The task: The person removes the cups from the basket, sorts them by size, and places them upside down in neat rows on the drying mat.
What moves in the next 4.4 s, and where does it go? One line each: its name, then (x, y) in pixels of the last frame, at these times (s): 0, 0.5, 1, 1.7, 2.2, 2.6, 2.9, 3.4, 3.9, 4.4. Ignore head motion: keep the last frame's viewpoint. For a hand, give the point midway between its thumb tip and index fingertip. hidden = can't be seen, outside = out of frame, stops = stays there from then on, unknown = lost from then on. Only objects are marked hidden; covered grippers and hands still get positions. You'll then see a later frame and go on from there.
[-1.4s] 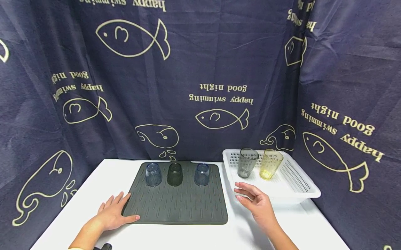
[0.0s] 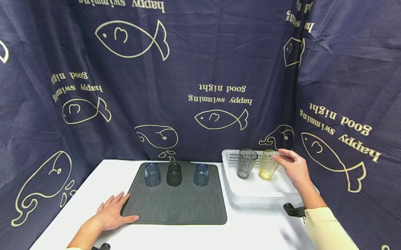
left hand: (132, 206) (132, 207) (131, 206) (146, 203) (157, 204) (161, 204) (163, 204) (164, 200) (164, 198) (168, 196)
right hand: (277, 154) (276, 153) (276, 154) (277, 157) (275, 159) (275, 161) (276, 158) (274, 154) (275, 155) (268, 158)

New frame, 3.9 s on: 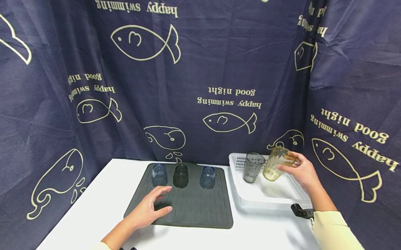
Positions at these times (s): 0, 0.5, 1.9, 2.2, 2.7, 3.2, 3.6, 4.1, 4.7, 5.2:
tall yellow cup: (276, 164) (271, 169) (223, 207) (218, 211) (214, 213) (211, 211) (210, 211) (206, 210) (201, 211) (199, 210)
left hand: (171, 198) (175, 197) (192, 204) (196, 206) (202, 208) (203, 211) (201, 212) (188, 208) (182, 210) (180, 209)
right hand: (284, 159) (277, 163) (224, 201) (216, 207) (210, 211) (207, 214) (206, 214) (213, 209) stops

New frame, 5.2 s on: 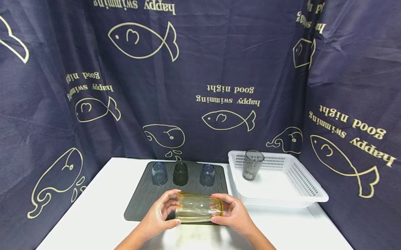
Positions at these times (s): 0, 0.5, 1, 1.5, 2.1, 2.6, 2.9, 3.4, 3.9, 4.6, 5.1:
tall yellow cup: (199, 208) (191, 203) (186, 197) (184, 192) (180, 189) (176, 187) (175, 186) (171, 185) (168, 186) (166, 186) (164, 187)
left hand: (180, 207) (168, 201) (152, 199) (141, 202) (138, 207) stops
right hand: (212, 209) (205, 202) (200, 198) (197, 192) (193, 189) (189, 188) (186, 185) (180, 179) (174, 176) (166, 176) (162, 177)

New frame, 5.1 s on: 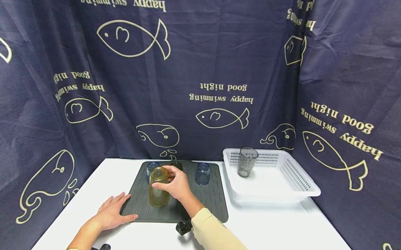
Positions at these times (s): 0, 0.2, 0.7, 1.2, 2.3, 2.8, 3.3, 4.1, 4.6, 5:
right hand: (157, 177) (156, 177) (155, 177) (154, 176) (154, 178) (155, 179) (157, 181) (178, 190) (195, 194) (212, 194)

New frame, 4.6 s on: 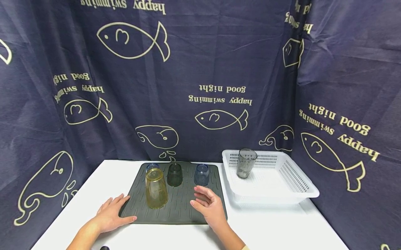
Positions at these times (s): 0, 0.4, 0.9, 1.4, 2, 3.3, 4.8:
right hand: (194, 195) (211, 195) (229, 186) (246, 169) (252, 157) (254, 154) (249, 161)

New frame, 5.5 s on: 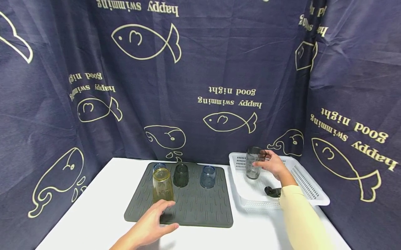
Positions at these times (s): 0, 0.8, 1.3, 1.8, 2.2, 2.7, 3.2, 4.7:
tall gray cup: (254, 162) (253, 165) (250, 169) (244, 177) (234, 189) (223, 201) (219, 206) (215, 209)
left hand: (177, 216) (185, 220) (190, 214) (194, 203) (197, 202) (200, 204) (206, 206) (198, 207)
right hand: (258, 159) (255, 160) (251, 163) (243, 173) (232, 186) (221, 201) (216, 208) (224, 206)

